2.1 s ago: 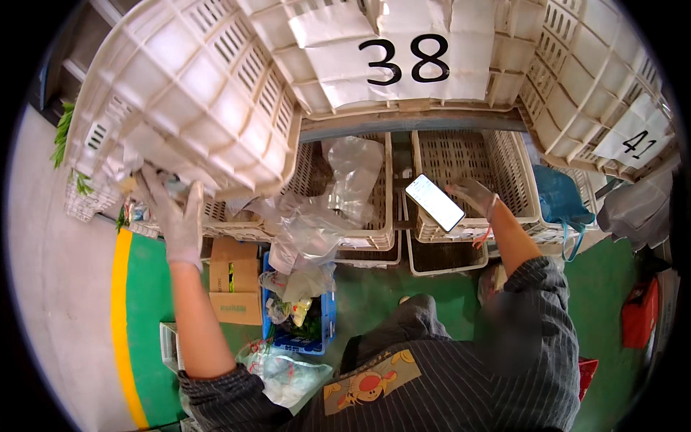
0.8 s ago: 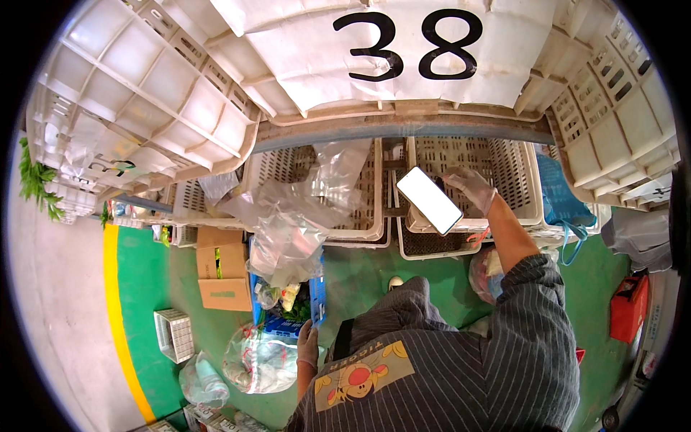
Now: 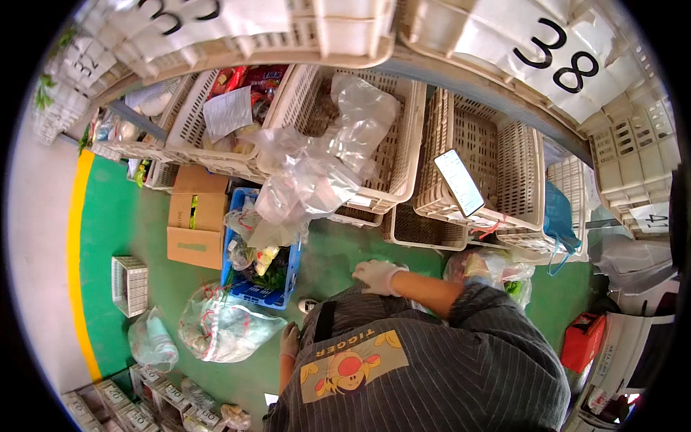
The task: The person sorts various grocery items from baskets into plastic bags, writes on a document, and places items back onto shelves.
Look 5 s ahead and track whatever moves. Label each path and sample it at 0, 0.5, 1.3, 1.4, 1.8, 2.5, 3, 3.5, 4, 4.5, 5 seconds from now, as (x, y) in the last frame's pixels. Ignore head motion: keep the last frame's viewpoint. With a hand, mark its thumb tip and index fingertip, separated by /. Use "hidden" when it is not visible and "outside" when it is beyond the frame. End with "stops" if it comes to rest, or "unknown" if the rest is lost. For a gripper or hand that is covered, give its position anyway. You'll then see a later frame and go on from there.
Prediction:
blue crate of groceries: (262, 254) (262, 254) (272, 251) (272, 254) (284, 278) (269, 365) (249, 347) stops
clear plastic bag: (302, 181) (302, 181) hidden hidden hidden hidden (295, 178) (271, 201) (244, 217) (251, 214) (256, 199)
left hand: (296, 328)/(295, 321) (260, 361)/(262, 359) (266, 293)/(263, 300) (266, 298)/(261, 302) (275, 323)/(269, 324) (285, 374)/(282, 375) (253, 324)/(252, 318) (252, 257)/(245, 238) (197, 229)/(203, 235) (208, 246)/(204, 244) (228, 200)/(240, 199)
right hand: (362, 288)/(357, 276) (327, 284)/(332, 276) (280, 191)/(277, 180) (278, 191)/(275, 179) (280, 211)/(284, 206) (255, 329)/(253, 321) (294, 173)/(310, 138) (253, 280)/(248, 269) (272, 195)/(265, 166) (375, 99)/(367, 97) (308, 186)/(299, 148)

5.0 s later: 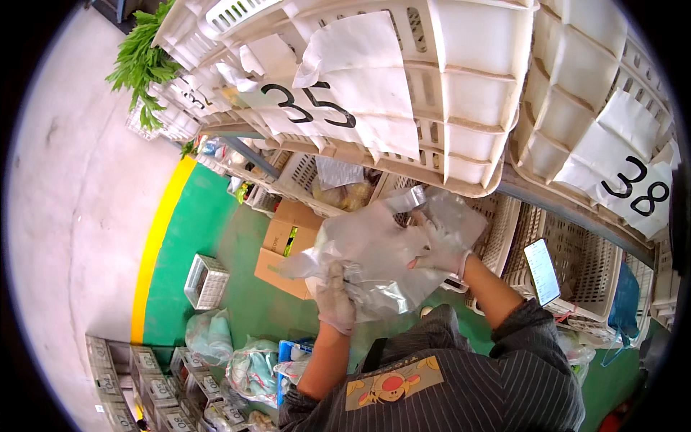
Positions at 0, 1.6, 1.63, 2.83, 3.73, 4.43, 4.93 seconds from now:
clear plastic bag: (362, 259) (280, 315) (277, 312) (335, 297) (335, 286) (320, 290) (335, 286)
white crate labeled 34: (362, 228) (362, 228) (362, 228) (377, 213) (375, 251) stops
red snack packet: hidden hidden hidden (379, 216) (388, 258) (340, 301) (345, 286)
pale yellow food packet: hidden hidden hidden hidden (357, 251) (357, 251) (386, 259)
left hand: (338, 262)/(349, 261) (268, 315)/(272, 316) (264, 323)/(265, 324) (330, 315)/(327, 312) (329, 298)/(326, 291) (306, 303)/(301, 296) (318, 298)/(320, 295)
right hand: (411, 260)/(408, 223) (282, 308)/(286, 305) (282, 294)/(286, 293) (386, 237)/(387, 233) (384, 263)/(396, 249) (339, 300)/(334, 299) (392, 258)/(387, 249)

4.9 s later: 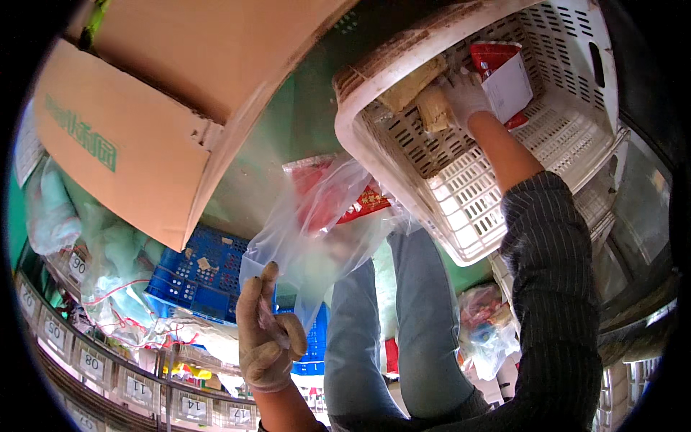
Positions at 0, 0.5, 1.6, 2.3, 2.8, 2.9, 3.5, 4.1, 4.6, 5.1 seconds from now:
clear plastic bag: (318, 232) (318, 227) (307, 230) (309, 222) (316, 201) (313, 198) (281, 232) (273, 238) (299, 246) hidden
pale yellow food packet: (436, 106) (448, 141) (288, 174) (288, 174) (288, 174) (288, 174) hidden hidden hidden hidden
tan food packet: (410, 84) (410, 84) (433, 97) (281, 179) (281, 179) (281, 179) (281, 179) (281, 179) (281, 179) hidden
red packet with white paper slip: (503, 84) (503, 84) (503, 84) (503, 84) (508, 84) (516, 77) (325, 218) (318, 191) (317, 216) (317, 216)
left hand: (275, 347)/(252, 269) (289, 341)/(250, 264) (286, 365)/(256, 291) (271, 344)/(265, 292) (258, 327)/(252, 273) (256, 318)/(248, 267) (194, 301)/(211, 251) (261, 320)/(269, 274) (268, 344)/(254, 311) unknown
right hand: (452, 115)/(449, 83) (455, 161)/(459, 128) (431, 103)/(433, 86) (429, 174)/(445, 144) (493, 99)/(508, 86) (505, 100)/(514, 92) (349, 248)/(331, 235) (328, 185)/(311, 179) (414, 276)/(419, 266) unknown

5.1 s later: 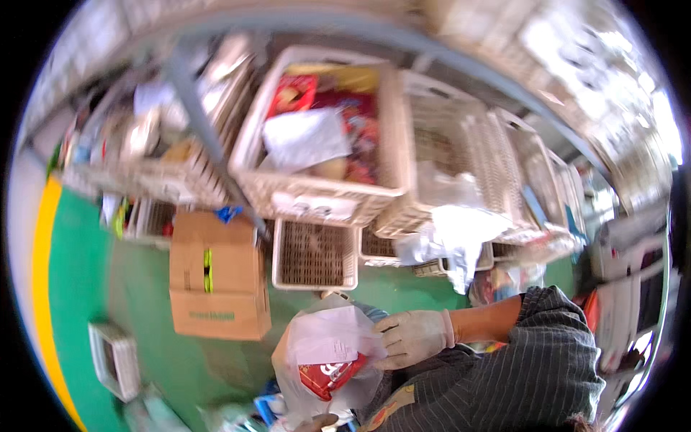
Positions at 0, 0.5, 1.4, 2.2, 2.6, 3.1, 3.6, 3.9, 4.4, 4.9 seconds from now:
clear plastic bag: (327, 362) (477, 377) (404, 325) (456, 330) (437, 327) (478, 332) (479, 343) (490, 341) (472, 326) (463, 302)
left hand: (314, 427)/(321, 421) outside (341, 288)/(346, 273) (460, 371)/(451, 351) (385, 316)/(385, 314) (502, 362)/(506, 358) (406, 360)/(400, 347) (449, 345)/(444, 339) (471, 299)/(466, 298) (503, 313)/(502, 312)
right hand: (395, 356)/(380, 361) outside/(590, 413) (495, 390)/(493, 378) (470, 369)/(469, 351) (482, 387)/(480, 374) (469, 355)/(474, 340) (490, 337)/(487, 338) (500, 337)/(496, 339) (486, 320)/(480, 324) (486, 323)/(482, 319)

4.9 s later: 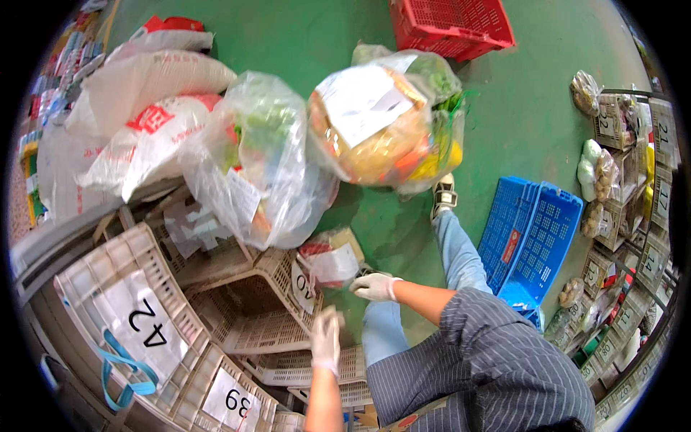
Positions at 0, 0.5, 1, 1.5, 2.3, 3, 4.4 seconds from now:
bag of orange groceries with slip: (369, 124) (363, 130) (379, 226) (364, 243) (369, 222) stops
mesh bag of vegetables: (426, 119) (426, 119) (394, 116) (393, 114) (388, 118) (388, 125) (398, 118)
printed order sheet: hidden (363, 85) (363, 85) (363, 85) (363, 85) (353, 84) (427, 98)
left hand: (336, 322)/(332, 311) (365, 129)/(351, 136) (375, 270)/(376, 278) (367, 270)/(367, 280) (380, 229)/(382, 236) (382, 228)/(384, 232) (459, 155)/(452, 136)
right hand: (357, 292)/(351, 287) (467, 152)/(461, 150) (442, 103)/(435, 108) (425, 100)/(414, 90) (372, 89)/(365, 95) (350, 89)/(351, 93) (465, 96)/(467, 95)

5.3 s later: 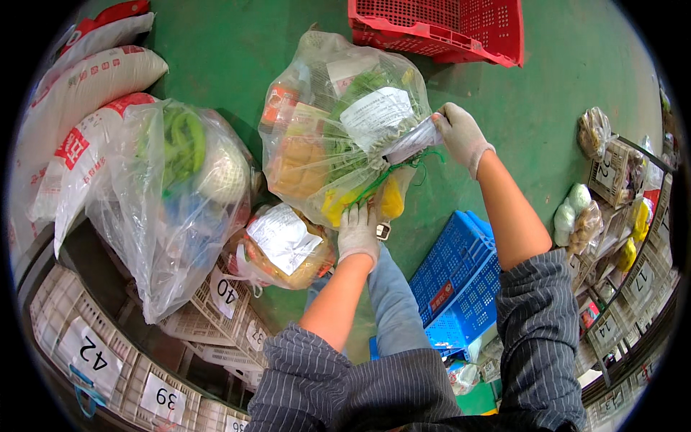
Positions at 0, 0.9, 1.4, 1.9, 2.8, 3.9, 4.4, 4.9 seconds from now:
printed order sheet: (383, 122) (380, 127) (438, 218) outside hidden hidden hidden outside
left hand: (374, 230)/(371, 205) (391, 204)/(392, 173) (378, 231)/(388, 218) outside unknown
right hand: (432, 116)/(438, 119) (413, 144)/(420, 140) (467, 232)/(465, 217) outside outside outside outside outside

